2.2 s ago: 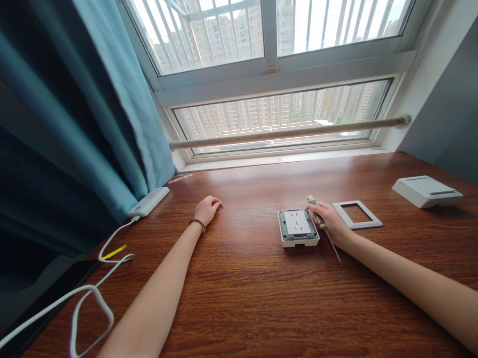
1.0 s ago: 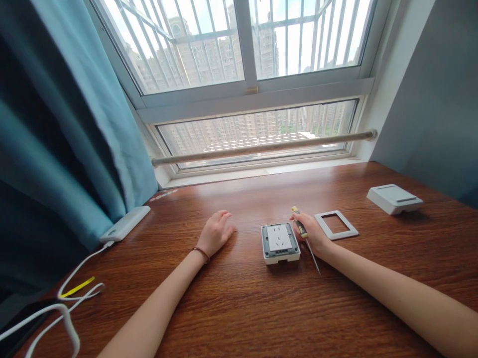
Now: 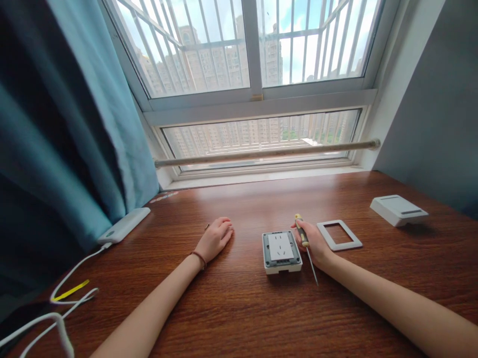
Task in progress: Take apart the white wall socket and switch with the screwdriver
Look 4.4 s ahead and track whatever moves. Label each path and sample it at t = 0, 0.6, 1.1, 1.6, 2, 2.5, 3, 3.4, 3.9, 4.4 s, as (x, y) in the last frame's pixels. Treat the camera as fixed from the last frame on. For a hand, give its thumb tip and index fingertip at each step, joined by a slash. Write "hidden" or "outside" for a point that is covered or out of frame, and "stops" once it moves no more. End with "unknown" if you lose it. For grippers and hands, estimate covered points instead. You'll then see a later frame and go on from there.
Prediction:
yellow and gray screwdriver: (305, 242) (306, 219) (307, 213) (307, 211) (305, 213) (300, 215) (306, 213) (303, 212) (307, 214) (309, 215)
left hand: (231, 231)/(234, 228) (272, 265)/(276, 245) (289, 268)/(291, 245) (289, 268)/(292, 247) unknown
right hand: (298, 221)/(294, 229) (301, 213)/(303, 205) (300, 221)/(300, 207) (300, 219)/(299, 207) (299, 224)/(297, 208) (299, 224)/(300, 199) (299, 214)/(304, 214) (301, 217)/(305, 188) (308, 210)/(310, 194) (307, 208)/(314, 196)

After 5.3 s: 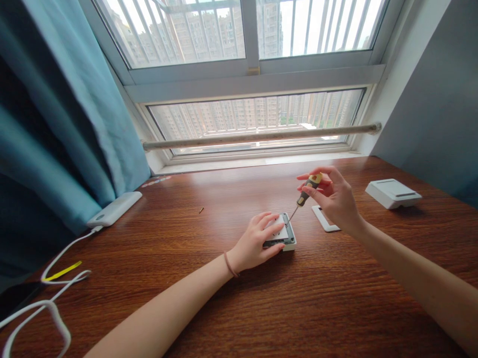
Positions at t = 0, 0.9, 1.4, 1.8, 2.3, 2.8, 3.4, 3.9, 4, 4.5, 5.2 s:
right hand: (304, 189)/(311, 176) (303, 195)/(297, 175) (306, 188)/(305, 174) (304, 189)/(305, 176) (307, 187)/(307, 179) (307, 188)/(306, 178) (306, 188)/(303, 175) (307, 186)/(305, 175) (308, 185)/(306, 172) (310, 182)/(307, 168) (308, 183)/(303, 172)

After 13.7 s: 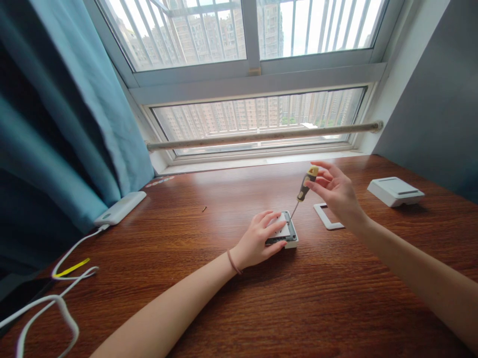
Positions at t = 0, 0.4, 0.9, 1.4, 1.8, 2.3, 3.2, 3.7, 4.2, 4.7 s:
right hand: (306, 184)/(311, 164) (306, 184)/(311, 168) (305, 185)/(309, 164) (307, 182)/(311, 172) (303, 188)/(310, 165) (301, 189)/(310, 171) (300, 190)/(306, 173) (302, 188)/(305, 173) (300, 190)/(302, 176) (301, 188)/(302, 175)

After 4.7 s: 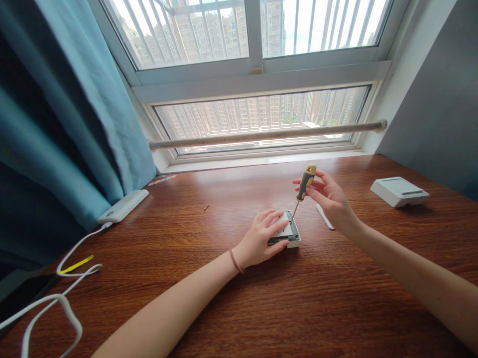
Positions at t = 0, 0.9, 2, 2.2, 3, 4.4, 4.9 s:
yellow and gray screwdriver: (303, 188) (306, 188) (318, 213) (318, 213) (313, 210) (308, 220) (307, 220)
small metal screw: hidden hidden hidden hidden (298, 224) (297, 221) (244, 200)
left hand: (287, 244)/(291, 224) (286, 244)/(290, 224) (287, 243)/(292, 223) (287, 243)/(292, 223) (294, 224)/(294, 223) (291, 216)/(291, 219) (243, 196)/(244, 198)
right hand: (305, 187)/(306, 175) (302, 191)/(306, 176) (300, 220)/(302, 218) (299, 219)/(301, 216) (301, 218)/(296, 219) (292, 232)/(298, 224) (292, 232)/(300, 224)

